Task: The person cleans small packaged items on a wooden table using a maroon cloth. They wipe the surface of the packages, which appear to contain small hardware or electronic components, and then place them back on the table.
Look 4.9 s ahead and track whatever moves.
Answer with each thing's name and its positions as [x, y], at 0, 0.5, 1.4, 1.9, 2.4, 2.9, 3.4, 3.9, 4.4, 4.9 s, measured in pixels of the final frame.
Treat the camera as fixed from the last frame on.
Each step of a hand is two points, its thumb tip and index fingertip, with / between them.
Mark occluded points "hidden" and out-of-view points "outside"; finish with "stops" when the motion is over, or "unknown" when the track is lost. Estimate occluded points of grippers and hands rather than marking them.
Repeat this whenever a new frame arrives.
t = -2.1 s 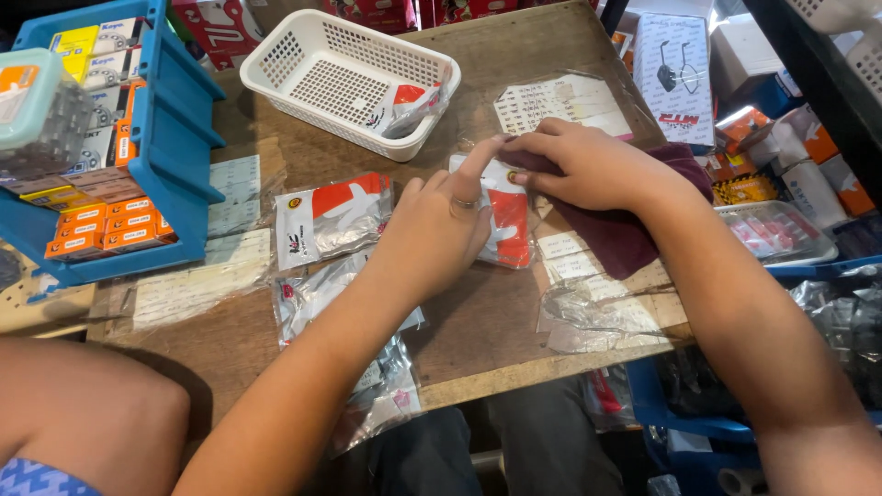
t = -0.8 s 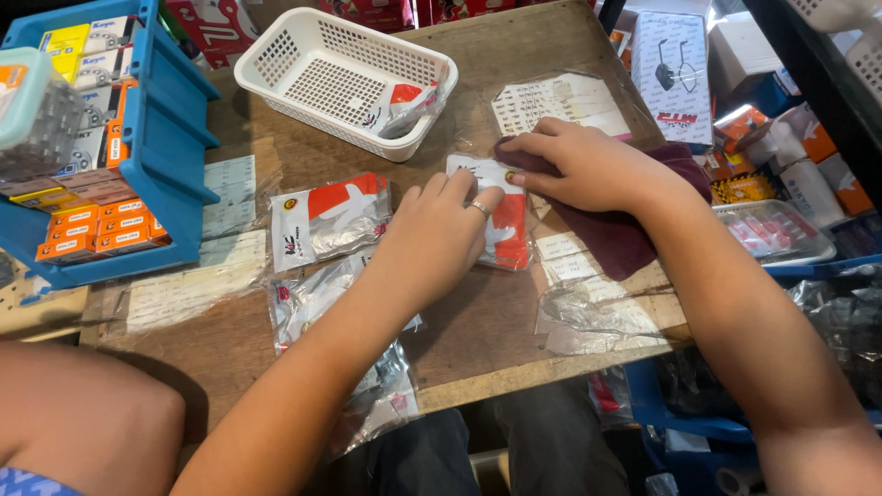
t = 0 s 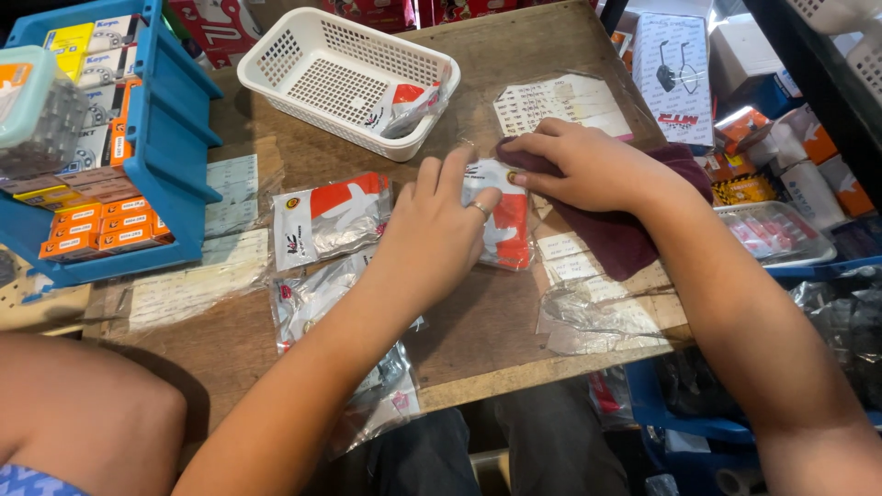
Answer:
left hand: [473, 225]/[482, 197] [473, 225]/[481, 201] [472, 207]/[465, 197] [477, 215]/[479, 194] [474, 212]/[472, 201] [479, 212]/[478, 202] [470, 221]/[473, 208] [475, 221]/[491, 187] [475, 217]/[497, 153] [471, 224]/[480, 209]

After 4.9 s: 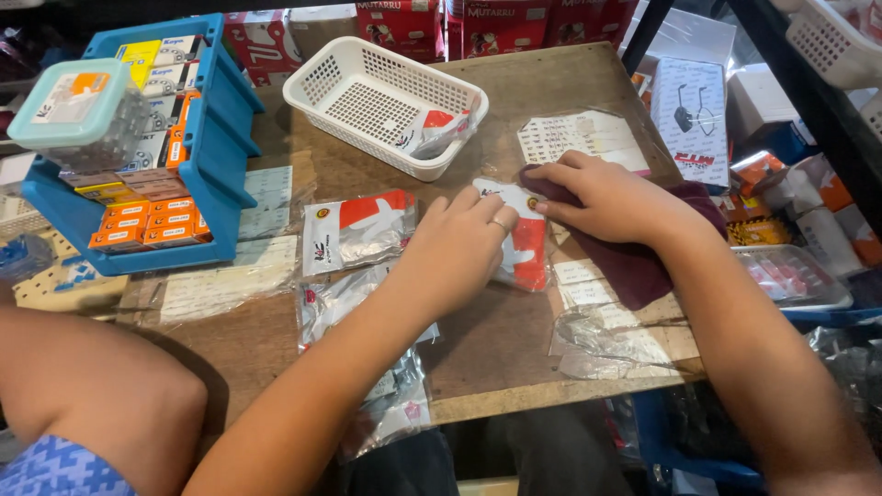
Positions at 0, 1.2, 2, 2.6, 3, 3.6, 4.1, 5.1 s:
left hand: [492, 243]/[501, 229] [509, 245]/[502, 225] [503, 243]/[511, 218] [497, 250]/[518, 193] [495, 247]/[502, 227] [494, 245]/[503, 225] [495, 245]/[527, 164] [494, 247]/[516, 173]

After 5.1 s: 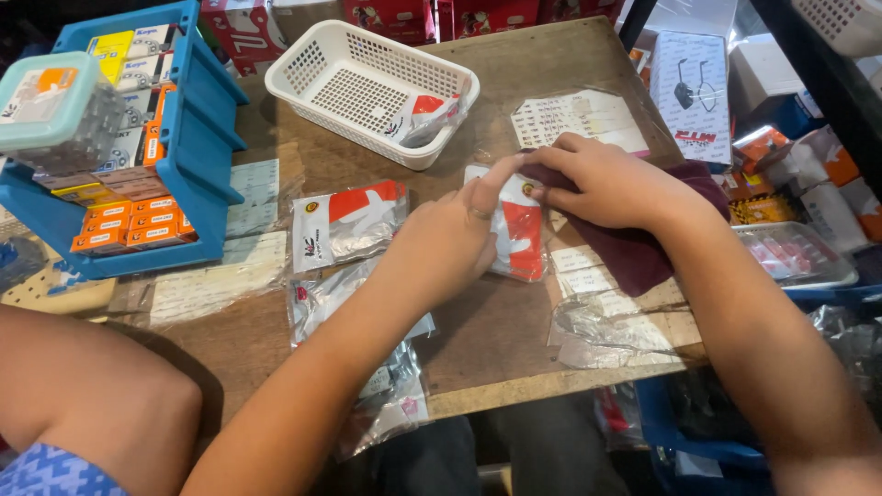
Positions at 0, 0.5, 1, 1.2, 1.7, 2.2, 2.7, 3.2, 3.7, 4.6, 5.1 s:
left hand: [488, 235]/[508, 158] [488, 234]/[504, 170] [491, 231]/[502, 211] [489, 230]/[513, 175] [491, 236]/[512, 185] [491, 237]/[508, 185] [491, 234]/[503, 202] [489, 232]/[499, 205] [487, 233]/[499, 211] [491, 234]/[493, 214] [485, 235]/[491, 207]

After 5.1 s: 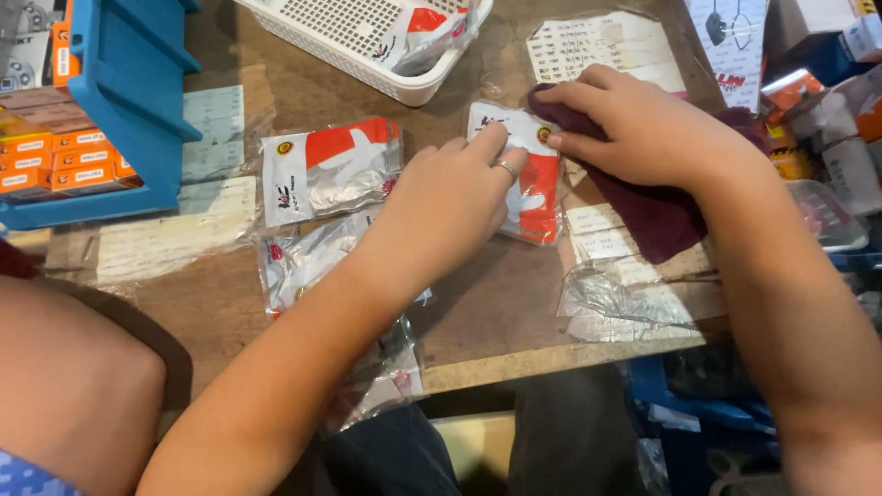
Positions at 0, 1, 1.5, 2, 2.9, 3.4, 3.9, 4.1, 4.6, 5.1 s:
left hand: [496, 188]/[506, 155] [497, 184]/[523, 130] [495, 182]/[511, 148] [495, 184]/[508, 157] [506, 188]/[520, 162] [515, 195]/[515, 169] [510, 197]/[506, 177] [508, 194]/[502, 177] [511, 192]/[502, 177] [506, 192]/[508, 170]

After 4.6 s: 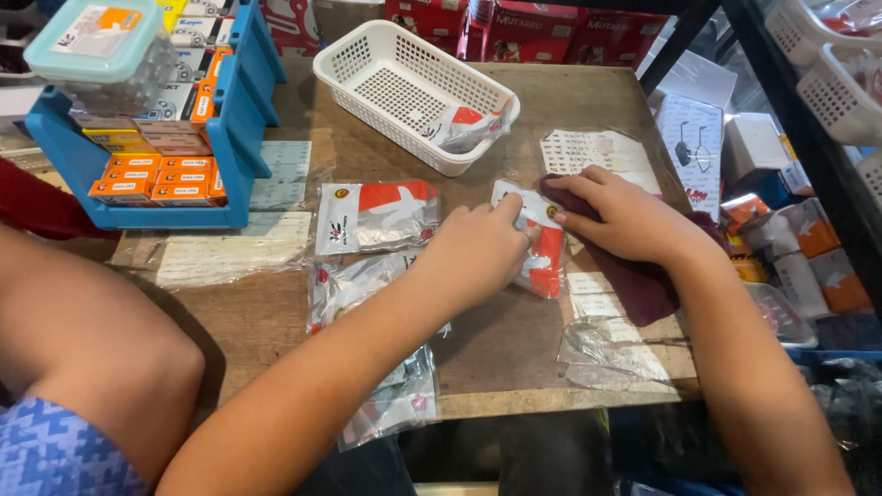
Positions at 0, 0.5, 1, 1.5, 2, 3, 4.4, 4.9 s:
left hand: [520, 253]/[513, 241] [516, 253]/[519, 236] [517, 255]/[518, 237] [521, 256]/[521, 238] [518, 256]/[525, 231] [516, 259]/[525, 224] stops

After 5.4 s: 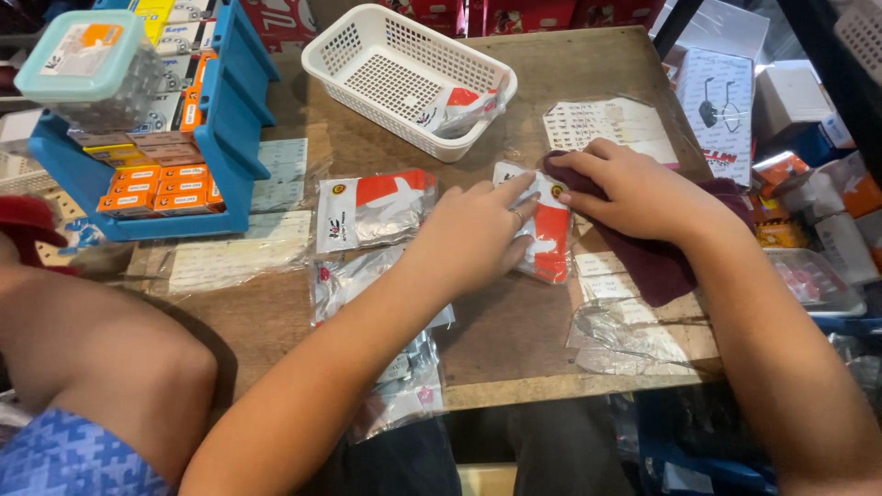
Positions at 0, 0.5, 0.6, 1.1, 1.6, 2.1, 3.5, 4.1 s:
red and white plastic parts packet: [532, 222] [531, 223] [531, 223] [538, 221] [538, 228] [543, 229] [542, 195] [550, 198]
left hand: [523, 242]/[534, 203] [525, 239]/[532, 195] [523, 239]/[531, 195] [524, 235]/[507, 152] [525, 243]/[515, 177] [495, 224]/[519, 205] [506, 205]/[516, 154] [525, 218]/[538, 156]
right hand: [564, 200]/[561, 169] [552, 196]/[544, 165] [549, 196]/[543, 167] [557, 215]/[557, 174] [547, 220]/[543, 199] [558, 228]/[547, 210] [592, 199]/[554, 171] [571, 184]/[551, 144]

